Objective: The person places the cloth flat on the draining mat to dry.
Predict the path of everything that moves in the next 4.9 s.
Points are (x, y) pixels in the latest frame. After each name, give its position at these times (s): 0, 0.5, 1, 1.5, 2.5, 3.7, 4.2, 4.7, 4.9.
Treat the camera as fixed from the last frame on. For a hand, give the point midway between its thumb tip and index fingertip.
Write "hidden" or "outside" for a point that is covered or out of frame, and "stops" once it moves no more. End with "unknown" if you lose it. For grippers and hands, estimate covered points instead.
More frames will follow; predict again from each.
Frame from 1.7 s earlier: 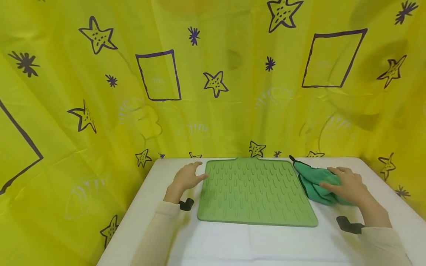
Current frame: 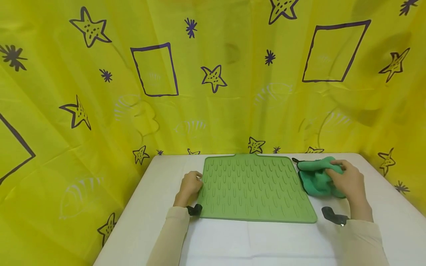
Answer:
green cloth with black trim: (319, 177) (316, 166) (292, 159) (277, 159) (254, 169) (255, 173) (251, 177) stops
left hand: (203, 180) (203, 180) (203, 180) (203, 180) (203, 180) (203, 179) (204, 179) (227, 180) (239, 185)
right hand: (334, 165) (329, 153) (309, 147) (291, 148) (265, 156) (274, 160) (263, 166) (268, 174) (269, 187)

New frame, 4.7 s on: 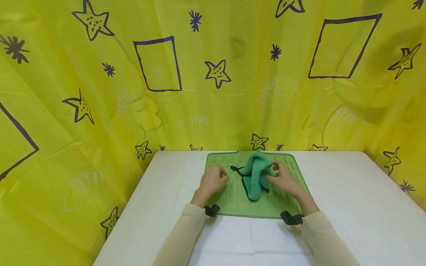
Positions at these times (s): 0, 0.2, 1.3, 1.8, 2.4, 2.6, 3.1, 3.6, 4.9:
left hand: (230, 177) (242, 182) (247, 190) (237, 182) (223, 175) (223, 176) (226, 179) (228, 178) (230, 166)
right hand: (271, 171) (272, 185) (272, 188) (286, 173) (303, 160) (300, 159) (287, 179) (282, 177) (279, 171)

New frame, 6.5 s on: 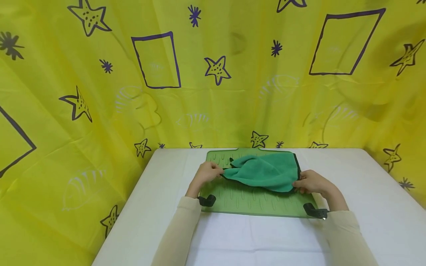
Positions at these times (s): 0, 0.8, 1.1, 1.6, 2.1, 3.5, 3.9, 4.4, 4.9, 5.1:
green cloth with black trim: (264, 172) (261, 177) (261, 177) (257, 179) (256, 183) stops
left hand: (226, 174) (222, 185) (225, 182) (216, 183) (214, 190) (222, 165) (225, 163) (225, 157) stops
right hand: (299, 187) (297, 193) (299, 194) (299, 196) (298, 200) (294, 161) (287, 158) (293, 153) (291, 162) (292, 161)

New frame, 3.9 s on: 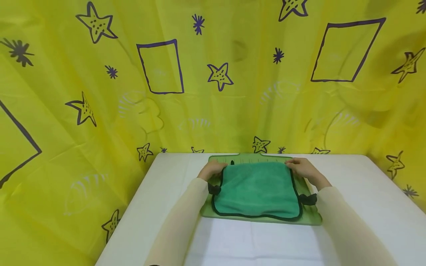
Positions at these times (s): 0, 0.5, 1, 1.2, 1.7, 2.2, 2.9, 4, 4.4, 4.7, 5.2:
left hand: (227, 168) (227, 162) (228, 164) (229, 164) (228, 158) (226, 159) (224, 159) (224, 187) (225, 197) (225, 200) (225, 205)
right hand: (289, 163) (295, 158) (293, 167) (294, 166) (291, 162) (288, 163) (288, 161) (300, 199) (301, 210) (302, 208) (306, 205)

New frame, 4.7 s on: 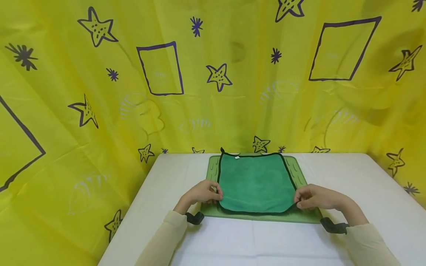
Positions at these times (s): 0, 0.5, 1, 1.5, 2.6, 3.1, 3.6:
left hand: (225, 199) (225, 204) (227, 210) (226, 205) (227, 206) (228, 206) (224, 194)

